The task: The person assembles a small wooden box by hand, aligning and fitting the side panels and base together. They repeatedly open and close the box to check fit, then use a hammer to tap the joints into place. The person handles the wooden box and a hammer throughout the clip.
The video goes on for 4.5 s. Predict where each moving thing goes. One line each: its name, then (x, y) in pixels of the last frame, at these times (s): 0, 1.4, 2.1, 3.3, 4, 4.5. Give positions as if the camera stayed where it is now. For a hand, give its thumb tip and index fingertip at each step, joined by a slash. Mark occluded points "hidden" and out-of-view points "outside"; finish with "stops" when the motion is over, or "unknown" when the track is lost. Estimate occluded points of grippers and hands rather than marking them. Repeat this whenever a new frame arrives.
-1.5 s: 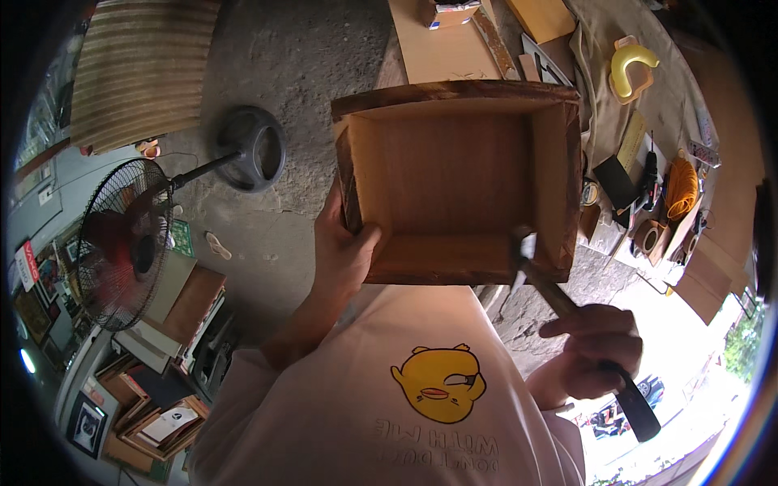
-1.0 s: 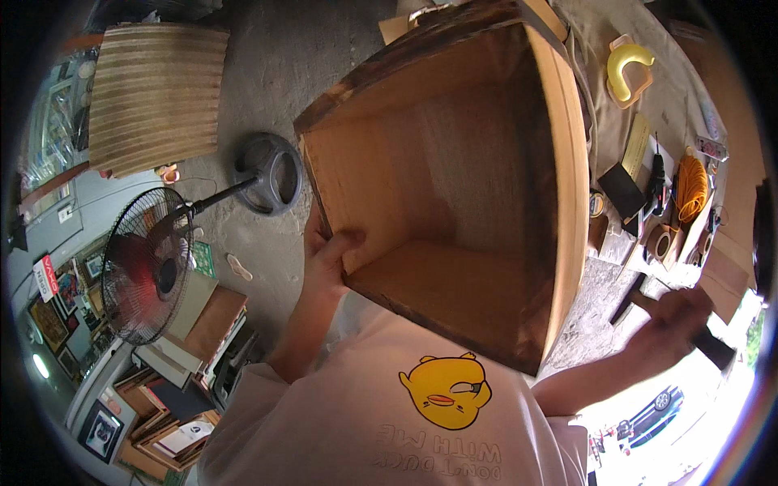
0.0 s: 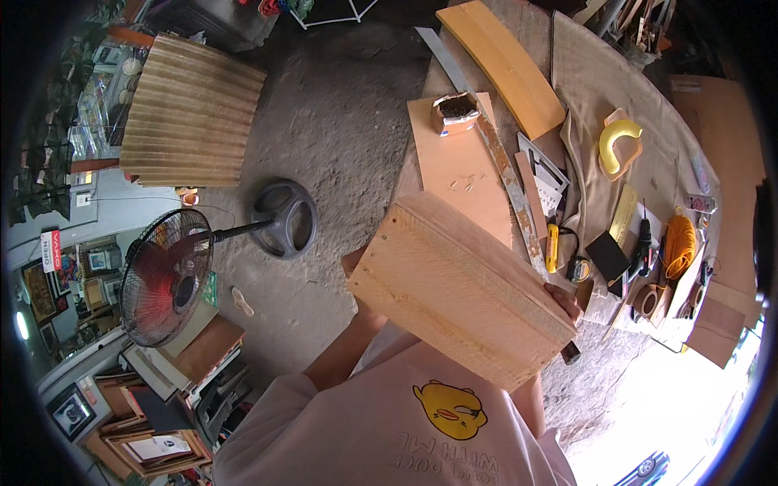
open wooden box with dark rim: (462, 289) (475, 292) (465, 293) (475, 280) (480, 268) (480, 275)
hammer with wooden handle and black grip: (564, 343) (556, 324) (548, 321) (576, 344) (501, 299) (490, 270)
left hand: (397, 280)/(378, 262) (444, 264)/(441, 228) (440, 262)/(436, 237) (453, 294)/(488, 281) (464, 230)/(459, 211) (446, 247)/(442, 227)
right hand: (558, 297)/(554, 279) (566, 304)/(548, 293) (553, 298)/(540, 294) (590, 341)/(590, 337) (493, 311)/(503, 296) (484, 274)/(494, 267)

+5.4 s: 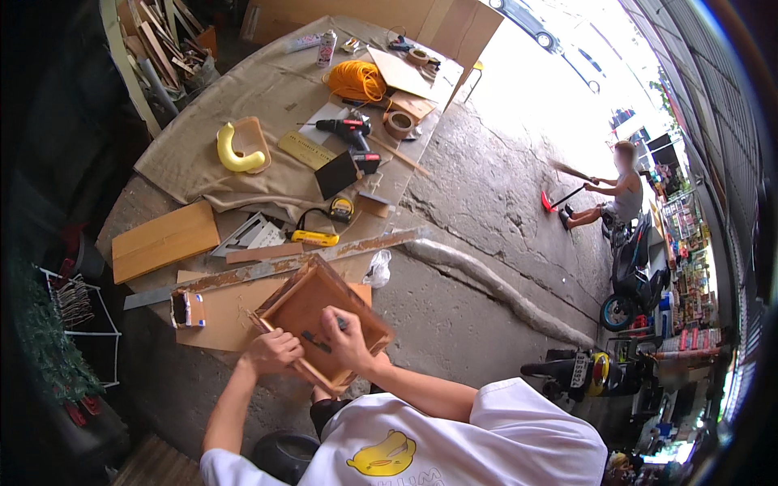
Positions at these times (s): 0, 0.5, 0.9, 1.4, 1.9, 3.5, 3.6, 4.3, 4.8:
open wooden box with dark rim: (321, 323) (320, 335) (292, 338) (276, 334) (271, 335) (196, 313) (196, 312) (224, 316) (271, 339)
hammer with wooden handle and black grip: (328, 332) (364, 330) (283, 344) (285, 340) (323, 370) hidden hidden hidden hidden
left hand: (298, 369)/(294, 351) (330, 376)/(310, 374) (321, 391)/(294, 383) (314, 397)/(284, 382) (318, 401)/(282, 385) (190, 477)/(197, 404) (192, 476)/(198, 403) (205, 461)/(195, 394) (196, 400)/(199, 372)
right hand: (323, 311)/(324, 326) (390, 325)/(390, 330) (329, 344)/(348, 351) (333, 407)/(374, 405) (342, 484)/(413, 451) (435, 224)/(403, 230) (430, 228)/(400, 233) (396, 279)/(375, 262) (422, 331)/(396, 291)

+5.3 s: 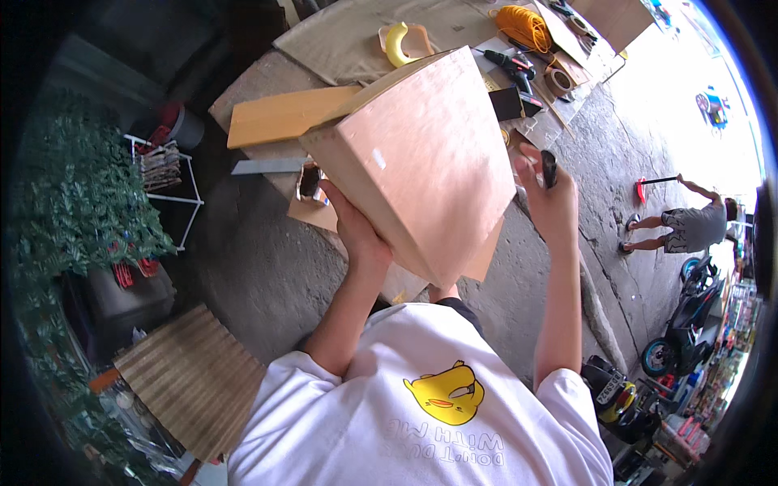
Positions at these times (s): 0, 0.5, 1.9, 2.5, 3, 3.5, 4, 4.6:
open wooden box with dark rim: (416, 164) (408, 186) (426, 231) (459, 229) (454, 232) (473, 213) (470, 218) (459, 229)
hammer with wooden handle and black grip: (542, 168) (487, 239) (562, 272) (564, 280) (487, 232) (646, 313) (432, 264) (449, 224)
left hand: (318, 185)/(347, 165) (342, 187)/(368, 173) (468, 250)/(457, 243) (445, 222)/(426, 201) (411, 249)/(401, 218) (425, 239)/(410, 193) (427, 254)/(412, 213) (413, 260)/(394, 213)
right hand: (517, 160)/(526, 153) (467, 229)/(465, 221) (594, 258)/(569, 263) (585, 268)/(567, 272) (500, 219)/(500, 228) (688, 383)/(682, 337) (478, 245)/(483, 230) (435, 216)/(451, 203)

